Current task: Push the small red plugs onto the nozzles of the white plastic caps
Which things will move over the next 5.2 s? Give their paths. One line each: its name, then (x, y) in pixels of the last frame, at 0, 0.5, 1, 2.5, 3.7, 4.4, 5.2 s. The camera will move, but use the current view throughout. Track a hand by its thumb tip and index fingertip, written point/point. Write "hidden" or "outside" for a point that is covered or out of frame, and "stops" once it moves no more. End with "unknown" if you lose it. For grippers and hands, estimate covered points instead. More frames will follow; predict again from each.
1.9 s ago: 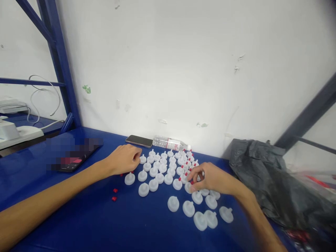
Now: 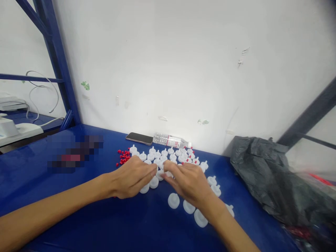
white plastic cap: (166, 173) (206, 157) hidden hidden hidden hidden hidden
white plastic cap: hidden hidden (192, 182) (164, 177) (183, 147) hidden hidden
left hand: (153, 172)/(146, 179) (140, 156)/(135, 162) (134, 160)/(134, 163) (157, 176)/(151, 179) (135, 135)/(128, 148) (133, 165)/(122, 162) unknown
right hand: (164, 173)/(166, 173) (198, 153)/(202, 155) (189, 177)/(193, 181) (157, 183)/(159, 170) (189, 154)/(185, 151) (182, 159)/(179, 157) (180, 162)/(175, 159)

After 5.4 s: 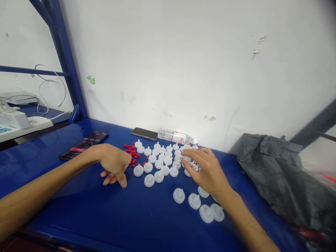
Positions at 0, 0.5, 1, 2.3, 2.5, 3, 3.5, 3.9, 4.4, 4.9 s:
white plastic cap: (186, 158) (185, 158) (170, 171) (127, 179) (130, 167) (124, 182) stops
white plastic cap: hidden hidden hidden hidden hidden hidden (187, 159) (171, 171) (171, 168) (195, 167)
left hand: (128, 184)/(116, 172) (143, 153)/(130, 160) (167, 168)/(163, 171) (129, 172)/(128, 171) (132, 161)/(131, 161) (144, 152)/(137, 156) (150, 145)/(151, 149) (166, 179)/(162, 179) (164, 167)/(160, 172) (143, 147)/(139, 151)
right hand: (185, 158)/(181, 156) (182, 159)/(183, 152) (164, 176)/(167, 165) (182, 161)/(178, 159) (184, 160)/(179, 159) (194, 152)/(193, 155) (190, 158)/(188, 160) (169, 175)/(163, 168) (167, 169)/(164, 154) (189, 161)/(191, 164)

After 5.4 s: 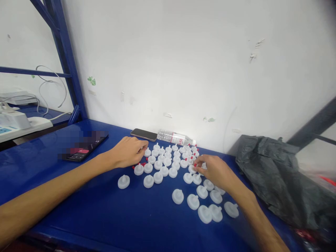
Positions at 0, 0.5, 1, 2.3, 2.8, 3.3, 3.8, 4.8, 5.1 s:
white plastic cap: (193, 169) (178, 164) (170, 172) hidden hidden hidden hidden hidden hidden
white plastic cap: hidden hidden hidden (184, 163) (171, 170) (168, 169) (198, 148) hidden hidden
left hand: (140, 148)/(141, 154) (152, 153)/(155, 153) (159, 173)/(155, 177) (142, 150)/(143, 153) (160, 168)/(158, 164) (158, 165)/(155, 169) (141, 131)/(132, 144) (144, 148)/(140, 154) (144, 149)/(140, 155)
right hand: (195, 165)/(195, 167) (176, 166)/(172, 163) (164, 176)/(161, 169) (185, 164)/(181, 163) (168, 172)/(161, 168) (163, 173)/(164, 177) (197, 152)/(195, 152) (192, 157)/(188, 159) (191, 159)/(188, 161)

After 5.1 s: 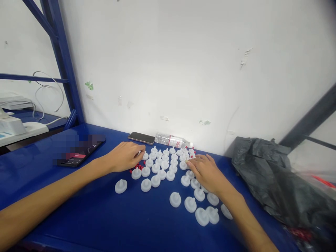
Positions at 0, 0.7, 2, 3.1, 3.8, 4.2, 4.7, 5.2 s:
white plastic cap: (189, 163) (169, 168) (194, 155) hidden hidden hidden hidden hidden
white plastic cap: hidden hidden hidden (193, 152) (168, 171) (168, 171) (189, 153) hidden
left hand: (142, 153)/(138, 159) (157, 169)/(157, 162) (141, 154)/(137, 157) (144, 148)/(145, 153) (160, 175)/(158, 174) (161, 171)/(157, 169) (151, 156)/(141, 168) (142, 157)/(140, 161)
right hand: (188, 162)/(185, 164) (169, 172)/(162, 164) (192, 155)/(190, 151) (197, 152)/(196, 152) (166, 175)/(164, 164) (164, 177)/(162, 165) (190, 156)/(185, 150) (196, 157)/(196, 160)

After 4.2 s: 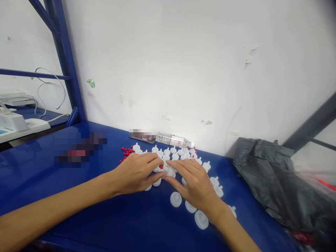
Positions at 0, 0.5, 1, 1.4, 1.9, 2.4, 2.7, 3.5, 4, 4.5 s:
white plastic cap: (169, 170) (190, 153) hidden hidden hidden hidden hidden hidden hidden hidden
white plastic cap: hidden hidden hidden hidden (193, 156) (164, 175) (166, 169) (193, 157) hidden hidden
left hand: (162, 170)/(158, 168) (153, 154)/(142, 167) (143, 156)/(141, 159) (143, 152)/(141, 159) (146, 148)/(144, 155) (162, 172)/(157, 173) (160, 168)/(150, 175) (143, 153)/(143, 158) (143, 153)/(143, 157) (140, 150)/(144, 154)
right hand: (166, 176)/(163, 164) (192, 155)/(187, 149) (197, 157)/(197, 159) (197, 159)/(195, 161) (194, 158)/(189, 154) (161, 181)/(157, 160) (165, 174)/(160, 155) (196, 156)/(194, 158) (196, 154)/(193, 154) (193, 151)/(191, 151)

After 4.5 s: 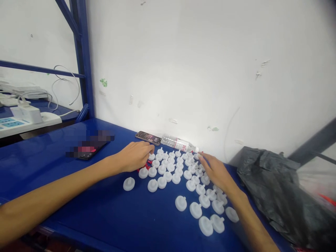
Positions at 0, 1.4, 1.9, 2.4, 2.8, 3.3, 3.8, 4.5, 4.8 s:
white plastic cap: (198, 157) (209, 149) hidden hidden hidden hidden hidden hidden hidden
white plastic cap: hidden hidden hidden hidden (200, 151) (179, 151) (170, 165) (170, 167) (207, 151)
left hand: (148, 151)/(150, 156) (151, 137)/(142, 145) (152, 155)/(148, 156) (152, 160)/(149, 156) (155, 150)/(150, 153) (160, 153)/(161, 152) (172, 162)/(169, 164) (165, 163)/(156, 172) (154, 149)/(147, 154)
right hand: (199, 157)/(196, 156) (204, 149)/(201, 148) (196, 162)/(197, 156) unknown

